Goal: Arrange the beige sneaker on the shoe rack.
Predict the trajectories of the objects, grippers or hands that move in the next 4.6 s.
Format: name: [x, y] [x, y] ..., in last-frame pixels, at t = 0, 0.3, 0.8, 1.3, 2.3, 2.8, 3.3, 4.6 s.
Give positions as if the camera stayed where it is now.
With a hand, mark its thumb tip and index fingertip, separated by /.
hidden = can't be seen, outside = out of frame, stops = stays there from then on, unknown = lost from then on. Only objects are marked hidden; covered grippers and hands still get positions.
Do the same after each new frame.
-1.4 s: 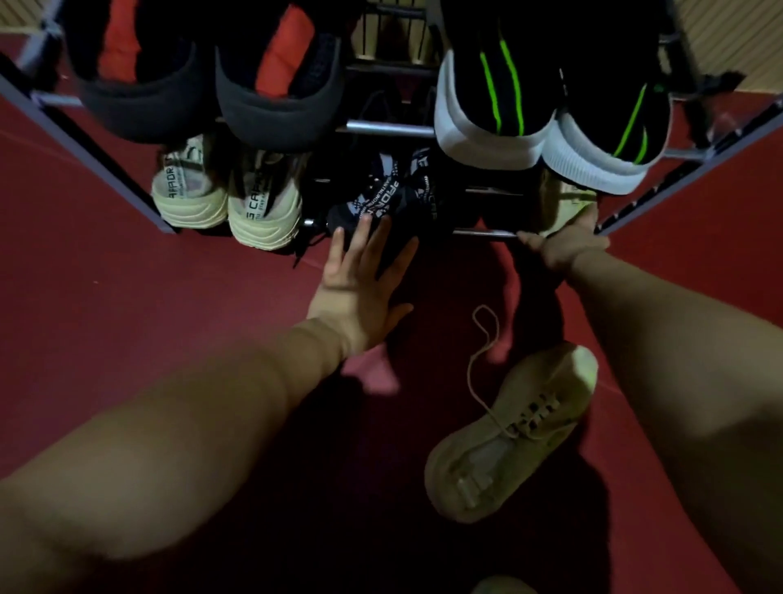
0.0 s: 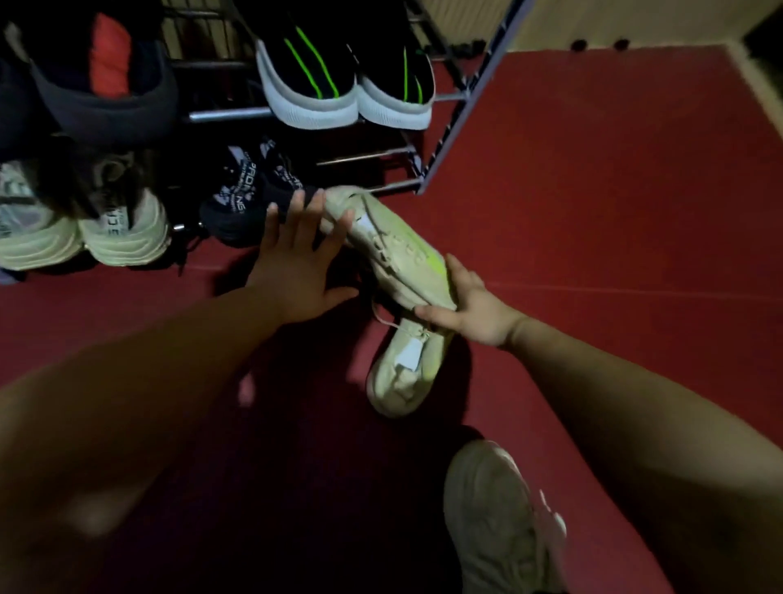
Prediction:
beige lace-up sneaker: [390, 250] [368, 331] [296, 310] [320, 304] [355, 198] [369, 161] [364, 186] [367, 176]
beige lace-up sneaker: [414, 353] [414, 353] [425, 330] [400, 287] [432, 201] [415, 166] [405, 179] [407, 166]
left hand: [357, 292]/[347, 218] [326, 371]/[357, 280] [303, 334]/[274, 282] [345, 406]/[331, 309] [399, 263]/[386, 211] [395, 202]/[384, 173] [376, 229]/[358, 185] [389, 204]/[360, 163]
right hand: [417, 309]/[449, 254] [410, 363]/[386, 280] [369, 339]/[401, 323] [393, 369]/[410, 294] [432, 252]/[450, 202] [403, 191]/[423, 144] [381, 241]/[397, 186] [402, 195]/[394, 166]

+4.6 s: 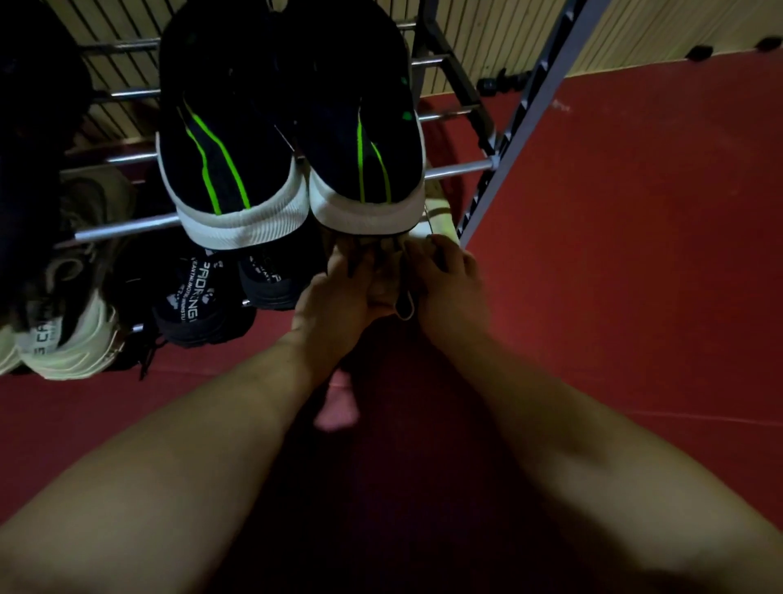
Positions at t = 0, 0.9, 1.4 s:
left hand: [394, 297]/[366, 239] [366, 236]/[381, 249] [390, 286]/[371, 227]

